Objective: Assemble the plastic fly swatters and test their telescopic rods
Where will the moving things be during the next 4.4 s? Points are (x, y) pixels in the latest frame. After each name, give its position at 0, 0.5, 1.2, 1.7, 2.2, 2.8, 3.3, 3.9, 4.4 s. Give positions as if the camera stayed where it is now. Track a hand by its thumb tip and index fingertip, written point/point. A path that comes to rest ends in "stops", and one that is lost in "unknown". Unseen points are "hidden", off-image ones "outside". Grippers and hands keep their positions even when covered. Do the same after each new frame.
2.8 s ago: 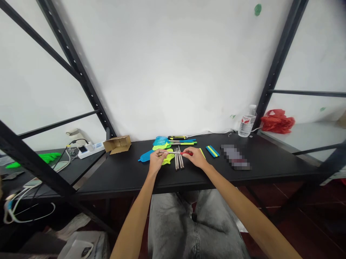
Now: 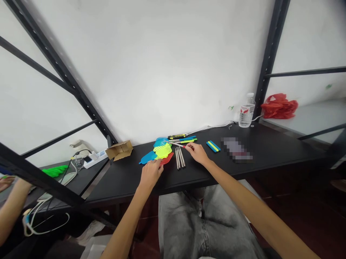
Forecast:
telescopic metal rod with red handle: (182, 145) (183, 144) (181, 146) (176, 150) stops
red fly swatter head: (167, 158) (162, 152) (148, 145) (149, 150) stops
left hand: (161, 166)/(162, 162) (155, 160)/(156, 160) (156, 151)/(155, 151) (158, 150)/(158, 149) stops

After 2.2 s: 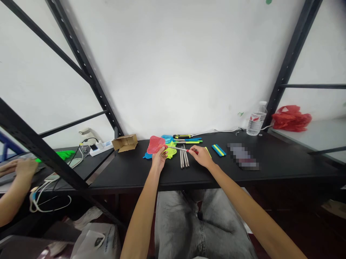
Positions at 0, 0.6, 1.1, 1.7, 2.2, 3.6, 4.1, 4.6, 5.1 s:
telescopic metal rod with red handle: (182, 149) (182, 149) (182, 149) (183, 149) (184, 149) (182, 150) (180, 147) (183, 137) (182, 138)
red fly swatter head: (156, 145) (156, 144) (155, 145) (156, 144) (157, 144) (157, 143) (154, 145) (163, 139) (163, 138)
left hand: (165, 147)/(164, 146) (165, 147)/(164, 146) (165, 147)/(164, 146) (166, 147)/(165, 146) (167, 148)/(166, 146) (166, 147)/(165, 149) (166, 147)/(167, 151) (171, 158)/(170, 154) (172, 158)/(170, 154)
right hand: (189, 150)/(190, 152) (190, 150)/(190, 152) (190, 151)/(190, 152) (190, 150)/(190, 152) (190, 151)/(190, 152) (189, 152)/(188, 150) (193, 148)/(191, 147) (191, 137)/(191, 137) (191, 139)/(191, 138)

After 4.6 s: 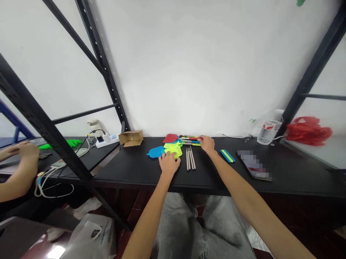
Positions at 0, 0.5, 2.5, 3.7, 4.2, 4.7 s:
yellow handle grip: hidden hidden (219, 147) (214, 146) (204, 147) (202, 155)
telescopic metal rod: (193, 159) (193, 159) (201, 152) (199, 152) (178, 138) (181, 148)
left hand: (177, 158)/(176, 154) (179, 158)/(176, 154) (195, 157)/(193, 158) (193, 156)/(192, 157) (180, 145)/(181, 145) (184, 145)/(179, 146)
right hand: (199, 139)/(198, 139) (198, 141)/(198, 140) (212, 145)/(211, 149) (207, 146)/(208, 151) (205, 149)/(201, 150) (199, 155)/(195, 155)

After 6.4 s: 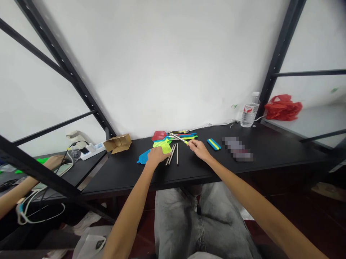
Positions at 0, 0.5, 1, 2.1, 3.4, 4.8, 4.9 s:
telescopic metal rod: (178, 137) (179, 137) (179, 136) (174, 145) (176, 144) stops
yellow fly swatter head: (165, 149) (164, 146) (162, 135) (152, 140) (155, 140) stops
left hand: (169, 153)/(162, 150) (164, 155)/(164, 149) (158, 140)/(158, 141) (160, 143)/(155, 144) (165, 145)/(161, 141) (169, 143)/(168, 141) (169, 142)/(168, 141)
right hand: (189, 142)/(188, 147) (190, 142)/(188, 147) (190, 142)/(189, 146) (187, 147)/(187, 150) (188, 146)/(187, 151) (186, 147)/(186, 153) (186, 147)/(186, 153)

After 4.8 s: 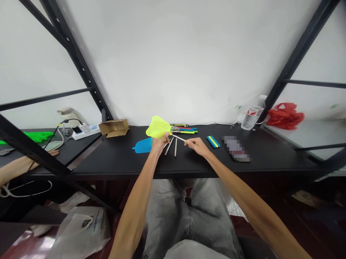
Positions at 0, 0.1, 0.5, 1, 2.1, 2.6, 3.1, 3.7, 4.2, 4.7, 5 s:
yellow handle grip: (189, 143) (188, 143) (181, 138) (185, 126) stops
telescopic metal rod: (178, 137) (178, 137) (167, 135) (173, 123) (174, 127) stops
yellow fly swatter head: (158, 127) (158, 127) (145, 129) (155, 118) (158, 127) stops
blue handle grip: (211, 142) (211, 142) (211, 142) (211, 142) (211, 142) (211, 142) hidden hidden (202, 140) (198, 140) (197, 141)
telescopic metal rod: (162, 148) (162, 148) (162, 148) (162, 148) (162, 148) (162, 148) (162, 148) (170, 143) (171, 141) (171, 138) (171, 138)
left hand: (169, 133)/(168, 131) (170, 133)/(169, 131) (157, 130)/(157, 131) (157, 135)/(156, 134) (158, 147)/(156, 143) (158, 147)/(155, 143) (157, 147)/(155, 143) (171, 151)/(170, 149) (175, 147)/(173, 145) (179, 147)/(175, 146) (179, 146)/(175, 146)
right hand: (186, 140)/(185, 146) (186, 140)/(185, 146) (186, 140)/(185, 138) (190, 128)/(189, 127) (188, 130)/(188, 125) (189, 130)/(190, 124) (201, 136)/(200, 133) (207, 141)/(205, 140) (204, 142)/(201, 138) (201, 142)/(196, 137) (199, 142)/(195, 138)

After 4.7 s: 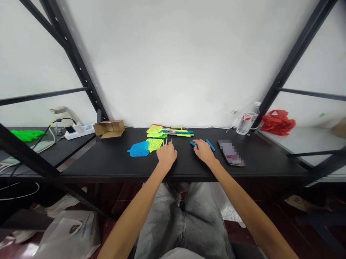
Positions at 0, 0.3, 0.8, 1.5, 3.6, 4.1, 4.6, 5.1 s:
blue handle grip: (194, 144) (192, 144) (186, 143) (185, 144) (188, 145) stops
telescopic metal rod: (167, 141) (166, 141) (171, 134) (169, 139) (175, 140) (174, 143) stops
blue fly swatter head: (139, 149) (139, 149) (139, 149) (139, 149) (143, 139) (154, 137) stops
left hand: (175, 150)/(171, 149) (174, 149)/(171, 149) (174, 134)/(174, 138) (174, 138)/(173, 139) (141, 133)/(137, 132) (152, 137)/(144, 137) (152, 138)/(144, 136) (154, 139)/(150, 134)
right hand: (197, 146)/(192, 141) (195, 146)/(191, 142) (189, 144)/(184, 142) (182, 144)/(180, 143) (184, 144)/(183, 145) (183, 147)/(182, 148) (184, 146)/(182, 147) (184, 146)/(183, 145)

